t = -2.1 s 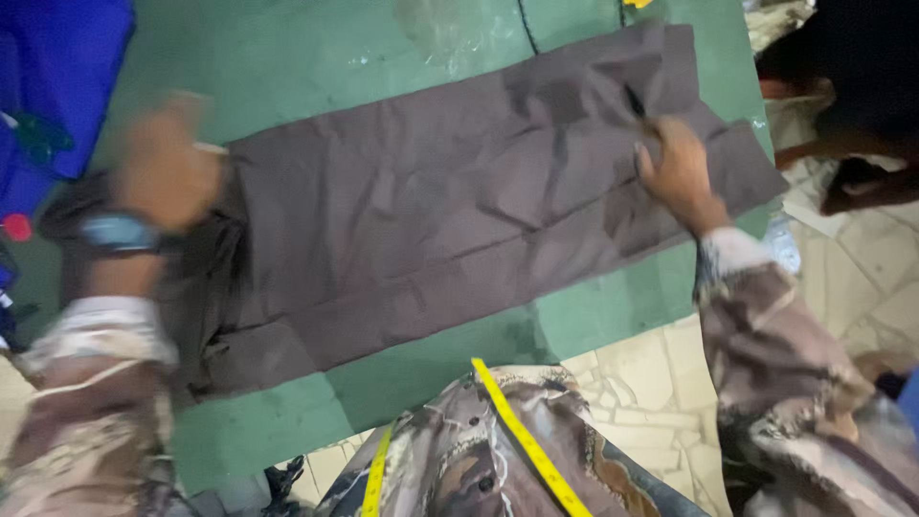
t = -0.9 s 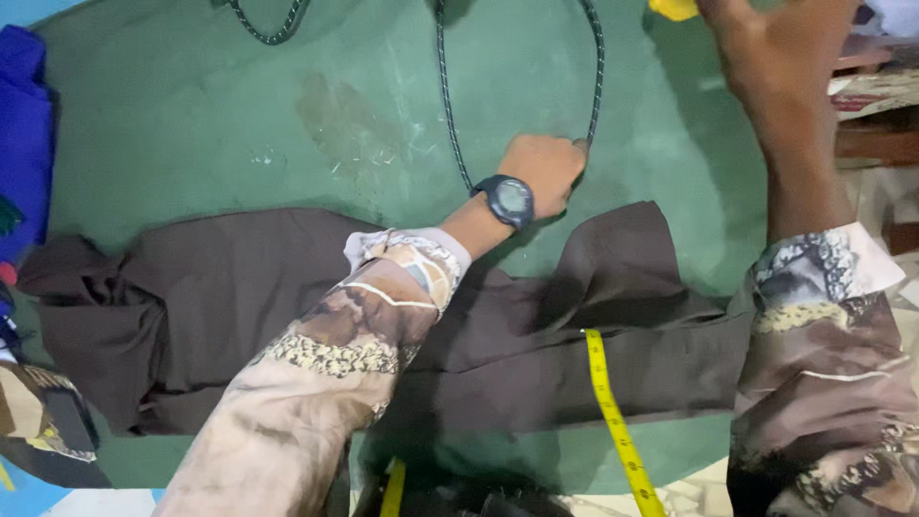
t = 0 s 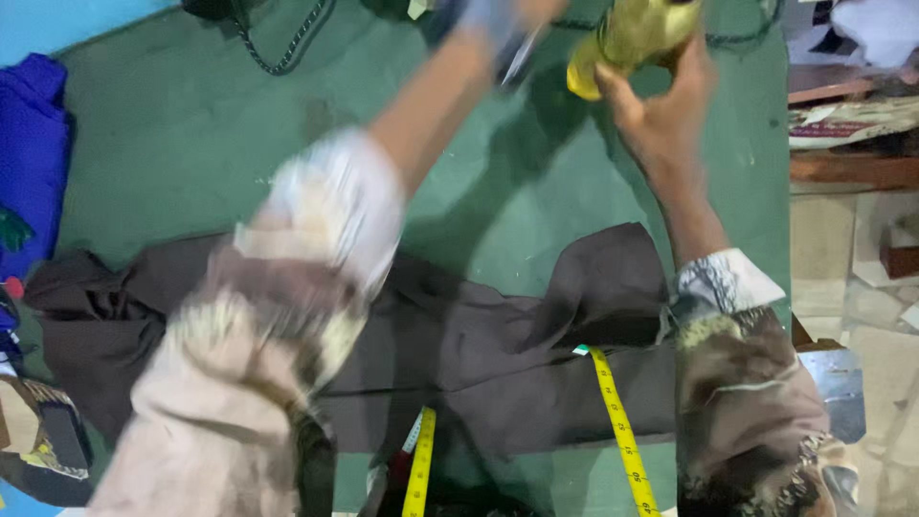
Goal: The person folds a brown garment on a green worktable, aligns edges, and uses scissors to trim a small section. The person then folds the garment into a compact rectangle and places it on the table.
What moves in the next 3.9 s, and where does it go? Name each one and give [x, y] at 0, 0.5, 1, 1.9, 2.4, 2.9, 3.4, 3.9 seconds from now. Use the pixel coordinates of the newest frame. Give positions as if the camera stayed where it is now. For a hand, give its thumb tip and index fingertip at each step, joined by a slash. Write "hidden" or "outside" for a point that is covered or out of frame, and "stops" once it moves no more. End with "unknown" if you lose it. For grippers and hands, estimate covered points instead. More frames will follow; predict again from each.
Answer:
brown garment: [402, 352] [315, 338] [352, 314] [358, 270] [409, 273] [409, 273] [415, 264] [422, 265]
yellow spray bottle: [635, 34] [546, 84] [546, 84] [546, 84] outside hidden hidden hidden
right hand: [594, 71]/[647, 18] [535, 126]/[562, 59] [668, 106]/[691, 80] [651, 115]/[691, 79] outside unknown

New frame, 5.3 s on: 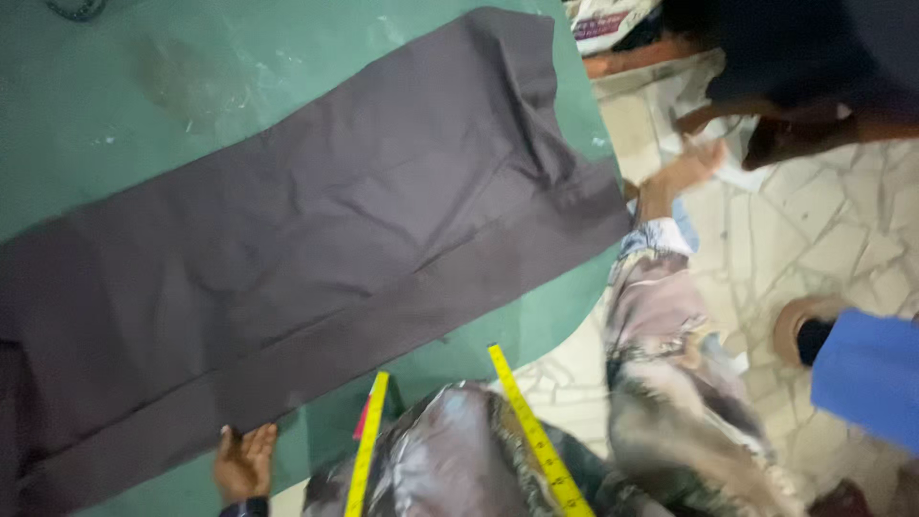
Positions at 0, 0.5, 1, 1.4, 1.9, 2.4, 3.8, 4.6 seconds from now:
brown garment: [302, 266] [304, 279] [297, 279] [290, 281] [274, 285] [295, 270] [290, 252] [296, 248]
left hand: [226, 430]/[241, 432] [236, 434]/[253, 431] [241, 424]/[256, 426] [238, 417]/[263, 418] [241, 413]/[252, 416] [244, 415]/[253, 420] [239, 406]/[258, 398] [225, 405]/[242, 405]
right hand: [704, 143]/[711, 128] [620, 165]/[630, 151] [585, 173]/[576, 170] [615, 148]/[608, 139] [553, 117]/[583, 73] [570, 54]/[579, 24] [618, 192]/[619, 208] [594, 193]/[620, 164]

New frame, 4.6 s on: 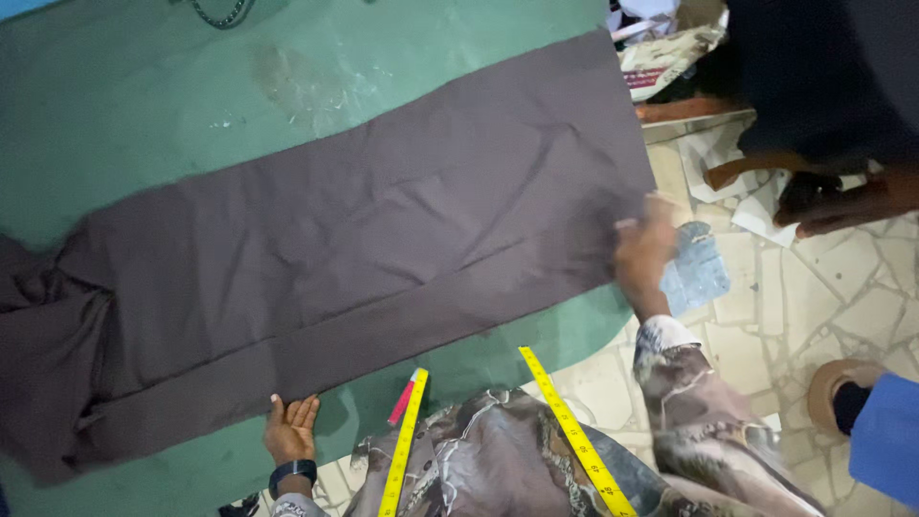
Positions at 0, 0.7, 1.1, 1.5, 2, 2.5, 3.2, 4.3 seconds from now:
brown garment: [345, 258] [347, 251] [360, 255] [344, 266] [323, 267] [235, 332] [262, 276] [309, 232]
left hand: [274, 393]/[285, 398] [278, 382]/[286, 398] [278, 396]/[288, 405] [176, 256]/[162, 232] [183, 214]/[167, 207] [276, 452]/[300, 431] [112, 466]/[103, 462] [55, 474]/[18, 490]
right hand: [633, 224]/[659, 199] [571, 96]/[586, 56] [563, 85]/[564, 78] [342, 405]/[337, 392] [537, 396]/[536, 386] [360, 449]/[343, 425] [309, 376]/[321, 367] [381, 325]/[386, 328]

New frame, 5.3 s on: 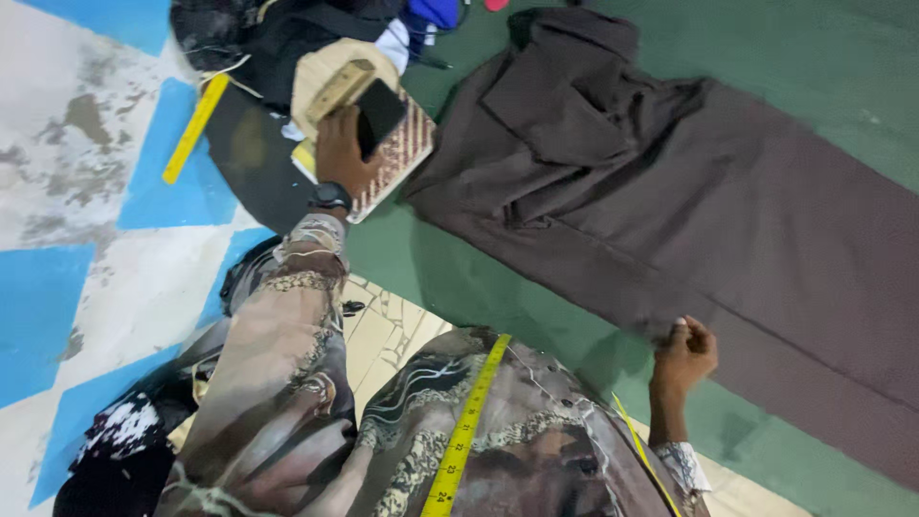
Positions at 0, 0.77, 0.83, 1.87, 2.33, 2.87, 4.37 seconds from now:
brown garment: [696, 230] [647, 176] [658, 184] [691, 255] [682, 267] [681, 247] [713, 324]
dark smartphone: [376, 115] [408, 177] stops
striped notebook: [376, 155] [332, 156] [329, 153] [420, 192] stops
octagonal wooden block with handle: [342, 86] [306, 72] [308, 68] [264, 91] stops
left hand: [377, 152]/[349, 102] [412, 139]/[410, 97] [407, 133]/[409, 94] [437, 185]/[428, 158] [444, 199]/[431, 203] [489, 215]/[465, 186] [637, 363]/[627, 317]
right hand: [679, 323]/[681, 321] [509, 86]/[532, 41] [511, 91]/[532, 51] [649, 198]/[689, 177] [620, 352]/[648, 337] [616, 330]/[650, 315] [766, 429]/[802, 420]

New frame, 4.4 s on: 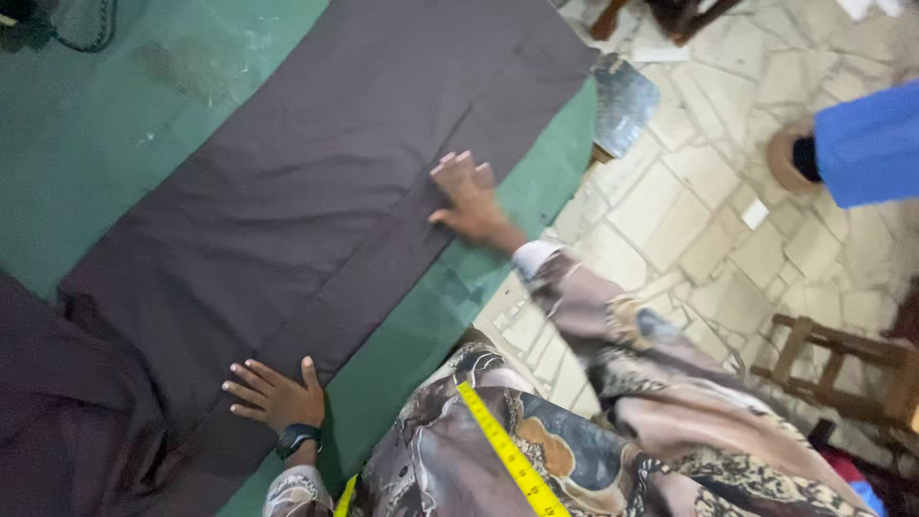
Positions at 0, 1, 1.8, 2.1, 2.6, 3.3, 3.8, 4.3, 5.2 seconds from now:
brown garment: [309, 237] [269, 198] [185, 192] [241, 188] [207, 203] [222, 200] [211, 199] [188, 212] [191, 230]
left hand: [306, 360]/[246, 363] [309, 401]/[253, 401] [156, 485]/[113, 500] [155, 476]/[112, 489] [156, 472]/[114, 488] [154, 459]/[115, 477] [108, 466]/[109, 475] [69, 485]/[57, 499] [229, 340]/[168, 330]
right hand: [433, 220]/[437, 172] [457, 116]/[456, 92] outside outside outside [307, 192]/[320, 185] [311, 200]/[326, 185] [309, 193]/[307, 164] [277, 251]/[270, 204]

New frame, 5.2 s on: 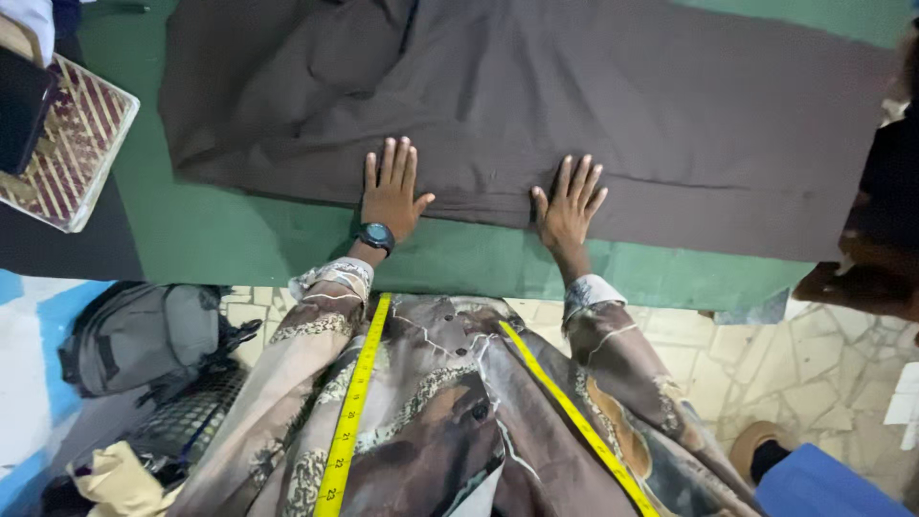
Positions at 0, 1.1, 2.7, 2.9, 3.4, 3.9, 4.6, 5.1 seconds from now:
brown garment: [510, 115] [518, 113] [422, 70] stops
green-handled scissors: hidden hidden outside [412, 96] [480, 135] [449, 132] [443, 111] [446, 109]
left hand: [436, 202]/[420, 151] [451, 217]/[443, 167] outside [402, 129]/[397, 126] [433, 119]/[442, 106] [402, 82]/[412, 58] stops
right hand: [534, 194]/[570, 164] [530, 186]/[550, 168] [396, 182]/[398, 169] [400, 179]/[405, 169] [453, 176]/[455, 167] [458, 186]/[472, 175] [460, 168]/[476, 153] [468, 168]/[480, 150]

